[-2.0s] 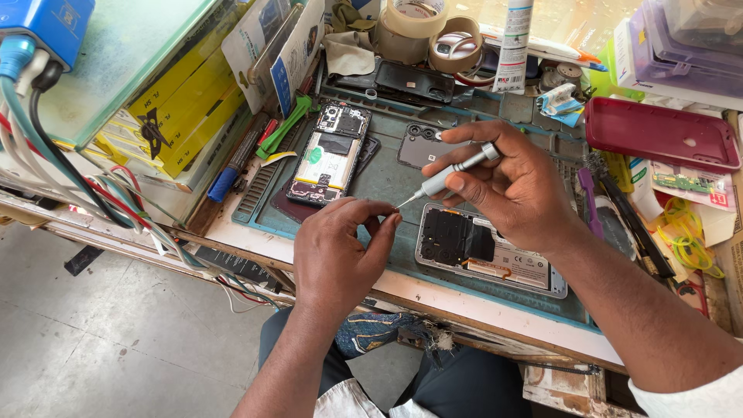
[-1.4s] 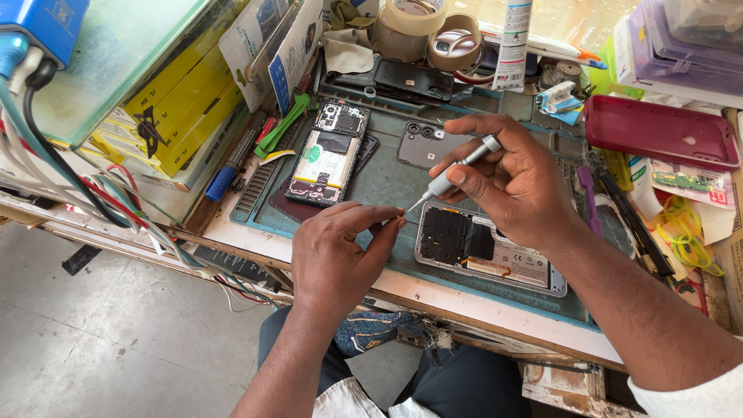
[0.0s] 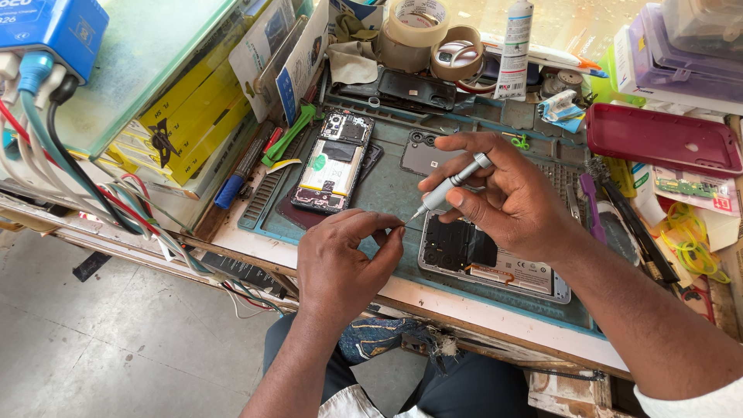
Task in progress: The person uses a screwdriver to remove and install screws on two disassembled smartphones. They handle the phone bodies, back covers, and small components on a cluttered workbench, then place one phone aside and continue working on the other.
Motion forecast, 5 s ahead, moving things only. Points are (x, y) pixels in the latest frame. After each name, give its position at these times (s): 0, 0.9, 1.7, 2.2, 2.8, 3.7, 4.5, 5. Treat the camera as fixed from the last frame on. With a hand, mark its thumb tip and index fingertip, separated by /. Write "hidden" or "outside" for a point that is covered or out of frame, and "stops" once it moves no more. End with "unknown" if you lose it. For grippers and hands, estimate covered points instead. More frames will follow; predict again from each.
grey precision screwdriver: (449, 187) (454, 216) (452, 218) (442, 231) (442, 222) (444, 221) (450, 204) (445, 194)
right hand: (453, 193)/(441, 146) (450, 229)/(438, 190) (443, 239)/(426, 200) (434, 256)/(415, 212) (436, 253)/(420, 203) (432, 258)/(410, 198) (434, 227)/(427, 168) (436, 209)/(439, 160)

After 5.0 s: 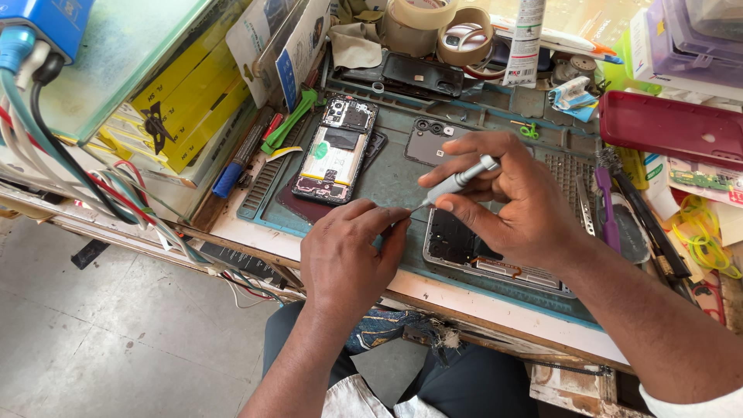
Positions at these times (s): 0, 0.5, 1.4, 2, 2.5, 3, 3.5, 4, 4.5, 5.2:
grey precision screwdriver: (455, 185) (449, 190) (494, 172) (501, 171) (497, 184) (491, 189) (488, 185) (474, 186) (471, 184) (469, 173)
left hand: (401, 223)/(402, 215) (403, 223)/(403, 212) (429, 250)/(411, 220) (421, 253)/(411, 229) (415, 241)/(412, 228) (406, 243)/(410, 229) stops
right hand: (444, 200)/(450, 148) (441, 210)/(439, 157) (482, 189)/(477, 128) (492, 187)/(480, 130) (494, 200)/(468, 154) (488, 210)/(459, 164) (483, 204)/(463, 153) (464, 205)/(451, 153) (466, 204)/(456, 150) (465, 172)/(461, 128)

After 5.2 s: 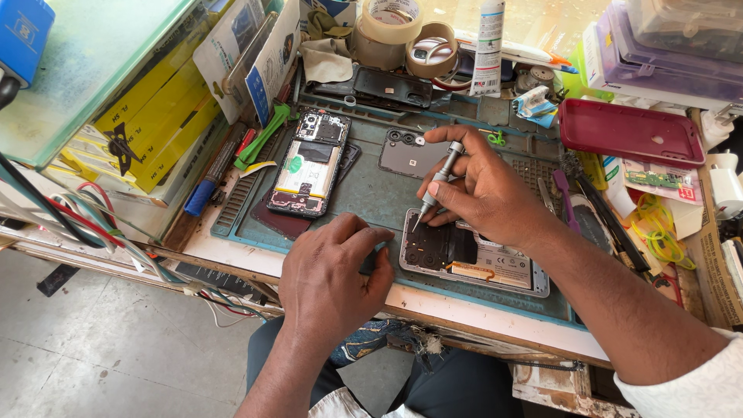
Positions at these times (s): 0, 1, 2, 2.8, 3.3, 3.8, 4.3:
left hand: (379, 253)/(384, 240) (378, 254)/(383, 242) (377, 253)/(381, 242) (378, 254)/(382, 243) (383, 265)/(405, 240) (378, 265)/(400, 239) (378, 265)/(392, 238)
right hand: (434, 182)/(428, 140) (436, 184)/(430, 144) (428, 197)/(422, 145) (429, 201)/(421, 147) (430, 200)/(423, 146) (436, 195)/(431, 142) (428, 199)/(424, 149)

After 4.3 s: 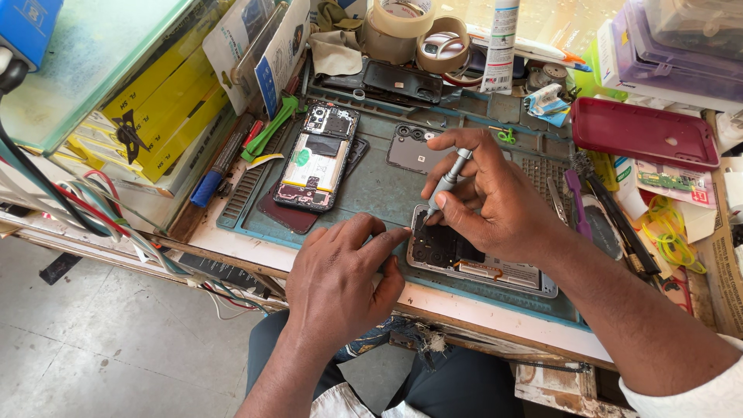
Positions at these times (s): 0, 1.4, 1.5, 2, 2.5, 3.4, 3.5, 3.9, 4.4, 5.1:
grey precision screwdriver: (445, 186) (446, 192) (439, 191) (436, 192) (445, 189) (520, 139) (516, 140) hidden hidden hidden
small SIM card tray: hidden hidden hidden hidden hidden (469, 151) (469, 151) (469, 161) (486, 147) (518, 123)
left hand: (386, 262)/(401, 235) (385, 263)/(399, 234) (384, 265)/(398, 234) (384, 267)/(399, 234) (385, 267)/(402, 236) (384, 264)/(401, 237) (383, 263)/(400, 238) (430, 275)/(405, 228) (438, 288)/(422, 198) (431, 271)/(416, 212)
right hand: (439, 196)/(436, 145) (417, 219)/(415, 162) (431, 215)/(417, 149) (420, 223)/(412, 154) (430, 213)/(421, 137) (511, 162)/(513, 115) (505, 158)/(509, 122) (478, 174)/(487, 162) (480, 173)/(490, 164) (511, 134)/(522, 128)

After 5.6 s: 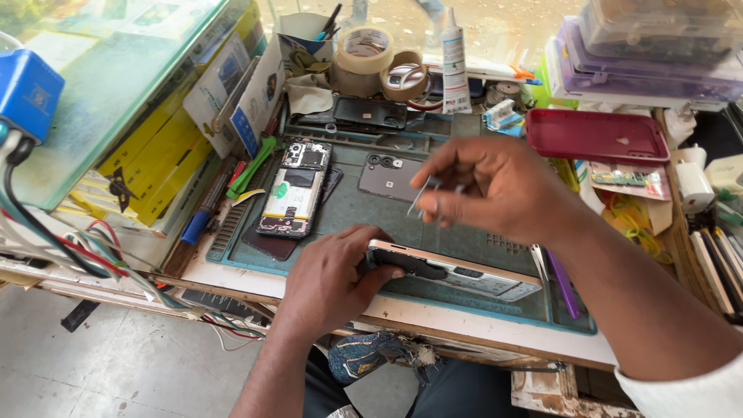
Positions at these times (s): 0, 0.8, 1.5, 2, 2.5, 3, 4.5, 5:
opened silver phone body with black board cover: (454, 271) (445, 269) (451, 267) (449, 267) (449, 268) (448, 268) (440, 265) (439, 265)
small SIM card tray: (420, 199) (398, 232) (390, 216) (399, 233) (398, 239) stops
right hand: (429, 206)/(420, 190) (403, 245)/(401, 222) (408, 222)/(393, 207) (408, 233)/(399, 222) (408, 240)/(400, 228) (400, 238)/(396, 227) (403, 251)/(401, 234) (402, 252)/(409, 236)

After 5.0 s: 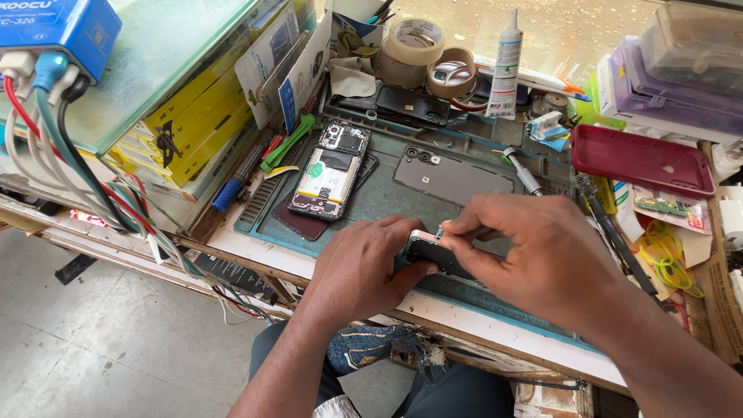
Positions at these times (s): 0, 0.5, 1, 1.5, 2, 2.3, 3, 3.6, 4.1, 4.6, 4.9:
opened silver phone body with black board cover: (474, 267) (460, 248) (399, 198) (346, 203) (354, 212) (349, 211) (373, 232) (397, 210) (380, 195) (380, 212) (383, 203)
small SIM card tray: (440, 232) (449, 239) (457, 245) (412, 250) (413, 269) (410, 262) hidden hidden hidden hidden hidden
left hand: (430, 271)/(421, 232) (410, 272)/(420, 233) (397, 211)/(374, 161) (371, 222)/(298, 168) (378, 234)/(308, 168) (372, 231)/(310, 168) (389, 247)/(356, 180) (386, 274)/(387, 232) (377, 182)/(390, 165) (338, 177)/(394, 179) (354, 175)/(393, 176)
right hand: (451, 248)/(460, 233) (461, 267)/(454, 243) (462, 235)/(463, 179) (426, 247)/(425, 244) (421, 264)/(424, 261) (421, 258)/(411, 258) (421, 274)/(424, 222) (442, 236)/(438, 221) (477, 216)/(486, 172) (467, 211)/(482, 165) (470, 213)/(478, 160)

